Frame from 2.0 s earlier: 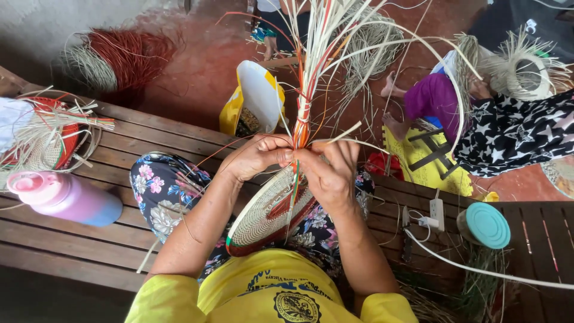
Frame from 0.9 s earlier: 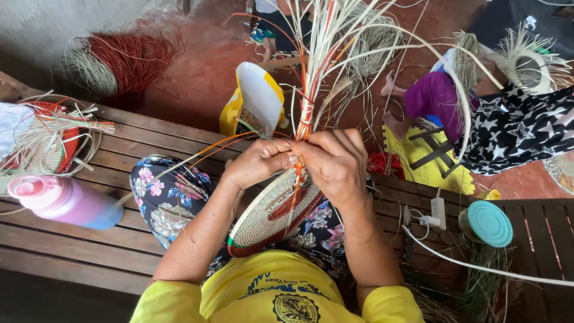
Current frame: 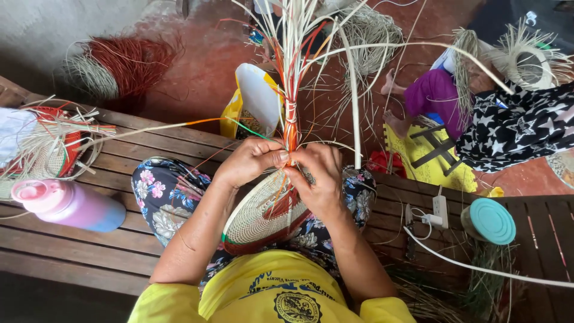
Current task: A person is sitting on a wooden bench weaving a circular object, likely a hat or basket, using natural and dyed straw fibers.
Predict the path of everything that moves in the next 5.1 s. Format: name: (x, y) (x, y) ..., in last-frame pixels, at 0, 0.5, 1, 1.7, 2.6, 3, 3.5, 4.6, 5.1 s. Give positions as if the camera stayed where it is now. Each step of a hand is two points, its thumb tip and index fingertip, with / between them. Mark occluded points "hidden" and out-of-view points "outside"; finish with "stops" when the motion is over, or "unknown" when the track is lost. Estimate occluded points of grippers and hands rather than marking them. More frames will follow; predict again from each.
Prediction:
left hand: (290, 158)/(287, 167) (291, 162)/(295, 156) (288, 159)/(294, 151) (288, 154)/(291, 155) (284, 154)/(288, 154) (285, 161)/(282, 158) (279, 155)/(280, 159) (280, 156)/(285, 157) (285, 153)/(271, 166)
right hand: (286, 170)/(291, 156) (289, 186)/(307, 144) (287, 168)/(281, 166) (287, 155)/(284, 142) (279, 175)/(281, 163) (279, 147)/(274, 148) (282, 148)/(284, 148) (281, 164)/(279, 163) (287, 135)/(290, 128)

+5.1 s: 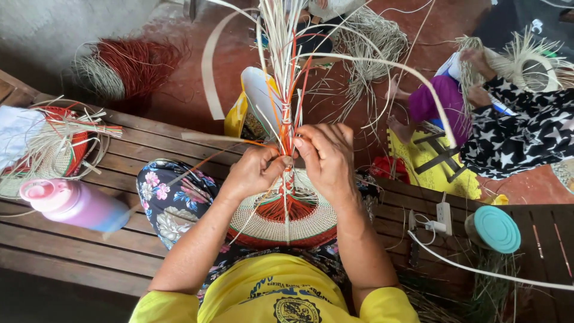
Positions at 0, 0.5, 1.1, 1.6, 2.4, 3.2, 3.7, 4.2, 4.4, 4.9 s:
round woven straw fan with loose fiber handle: (283, 205) (282, 206) (294, 196) (295, 208) (294, 212) (299, 214) (298, 214) (300, 212) (299, 212) (291, 199)
left hand: (290, 157)/(276, 170) (283, 156)/(275, 168) (286, 155)/(287, 145) (284, 158)/(295, 149) (286, 161)/(297, 153) (289, 162)/(298, 147) (288, 158)/(293, 154) (288, 155)/(294, 156) (285, 159)/(292, 142) (282, 142)/(282, 147)
right hand: (293, 140)/(296, 133) (286, 163)/(289, 165) (326, 207)/(318, 186) (308, 184)/(306, 168) (300, 171)/(290, 169) (304, 155)/(299, 148) (289, 189)/(285, 184) (295, 169)/(298, 168) (299, 175)/(293, 172) (304, 158)/(289, 153)

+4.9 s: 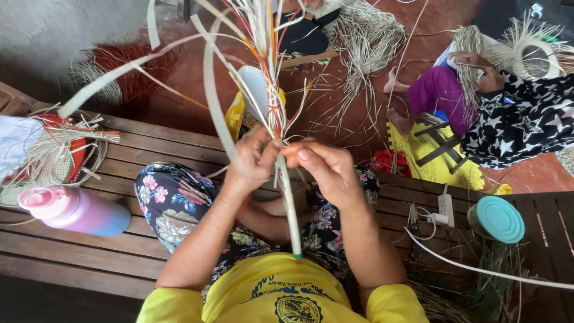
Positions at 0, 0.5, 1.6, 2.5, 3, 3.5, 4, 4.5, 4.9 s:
round woven straw fan with loose fiber handle: (287, 197) (273, 206) (266, 210) (267, 208) (273, 205) (278, 203) (281, 203) stops
left hand: (276, 140)/(276, 145) (276, 156)/(285, 145) (281, 155)/(284, 149) (282, 162)/(287, 151) (291, 152)/(289, 157) (286, 154)/(290, 158) (283, 151)/(285, 159) (284, 155)/(288, 160) (289, 157)/(289, 160)
right hand: (297, 155)/(282, 151) (298, 158)/(296, 158) (280, 172)/(277, 169) (280, 171)/(277, 165) (285, 148)/(281, 140) (300, 149)/(295, 129) (273, 189)/(267, 190) (287, 170)/(287, 158) (287, 149)/(282, 148)

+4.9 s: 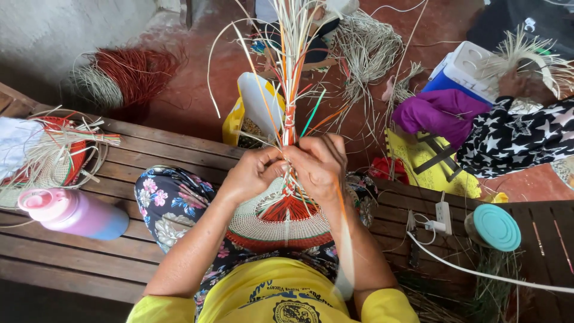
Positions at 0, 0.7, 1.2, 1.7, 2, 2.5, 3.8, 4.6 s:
round woven straw fan with loose fiber handle: (283, 206) (286, 204) (285, 205) (286, 206) (297, 208) (298, 217) (301, 220) (291, 206)
left hand: (290, 162)/(290, 165) (285, 153)/(283, 166) (285, 157)/(278, 172) (287, 161)/(275, 171) (289, 154)/(290, 158) (286, 161)/(298, 147) (297, 164)/(294, 171) (265, 142)/(274, 141)
right hand: (289, 154)/(283, 153) (287, 176)/(282, 176) (289, 177)/(292, 162) (290, 148)/(286, 148) (305, 200)/(296, 182) (305, 164)/(301, 159) (305, 184)/(298, 181) (288, 169)/(287, 161)

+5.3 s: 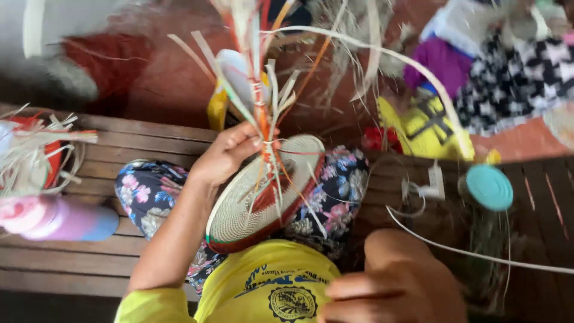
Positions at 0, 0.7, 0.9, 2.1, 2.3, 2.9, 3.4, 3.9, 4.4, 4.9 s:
round woven straw fan with loose fiber handle: (267, 192) (268, 207) (265, 207) (259, 207) (260, 205) (258, 206) (258, 205) (257, 208) (257, 202) (258, 202)
left hand: (266, 142)/(274, 140) (281, 164)/(292, 163) (281, 161)/(290, 156) (284, 144)/(294, 149) (288, 151)/(299, 150) (290, 155)/(301, 149) (286, 150)/(294, 146) (278, 150)/(285, 147) (284, 146)/(288, 147) (274, 145)/(277, 152)
right hand: (306, 315)/(297, 303) (297, 143)/(298, 149) (292, 133)/(291, 141) (293, 170)/(288, 164) (304, 161)/(297, 159) (289, 150)/(285, 147) (271, 179)/(271, 176) (280, 167)/(272, 164) (286, 144)/(279, 140) (270, 159)/(261, 156)

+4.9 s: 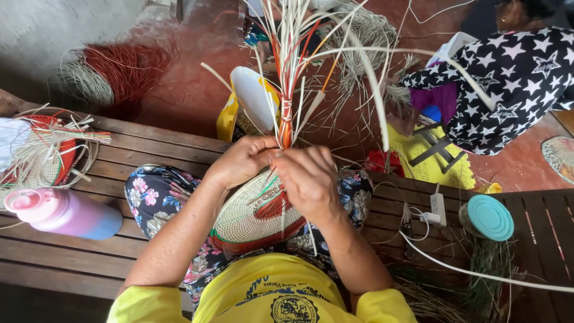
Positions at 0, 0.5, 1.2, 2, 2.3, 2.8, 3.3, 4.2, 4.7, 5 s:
round woven straw fan with loose fiber handle: (267, 206) (269, 205) (272, 204) (272, 202) (270, 202) (273, 200) (274, 199) (275, 197) (283, 204) (287, 209)
left hand: (284, 152)/(287, 159) (288, 152)/(291, 157) (282, 155)/(282, 158) (283, 148)/(280, 159) (278, 151)/(282, 152) (280, 149)/(266, 160) (271, 141)/(263, 159) (282, 146)/(274, 158) (269, 148)/(281, 135) (275, 156)/(285, 141)
right hand: (280, 165)/(272, 162) (289, 167)/(286, 158) (291, 144)/(291, 138) (279, 174)/(276, 161) (280, 155)/(272, 157) (280, 135)/(280, 132) (264, 191)/(261, 192) (330, 147)/(307, 143) (289, 214)/(281, 192) (287, 165)/(289, 152)

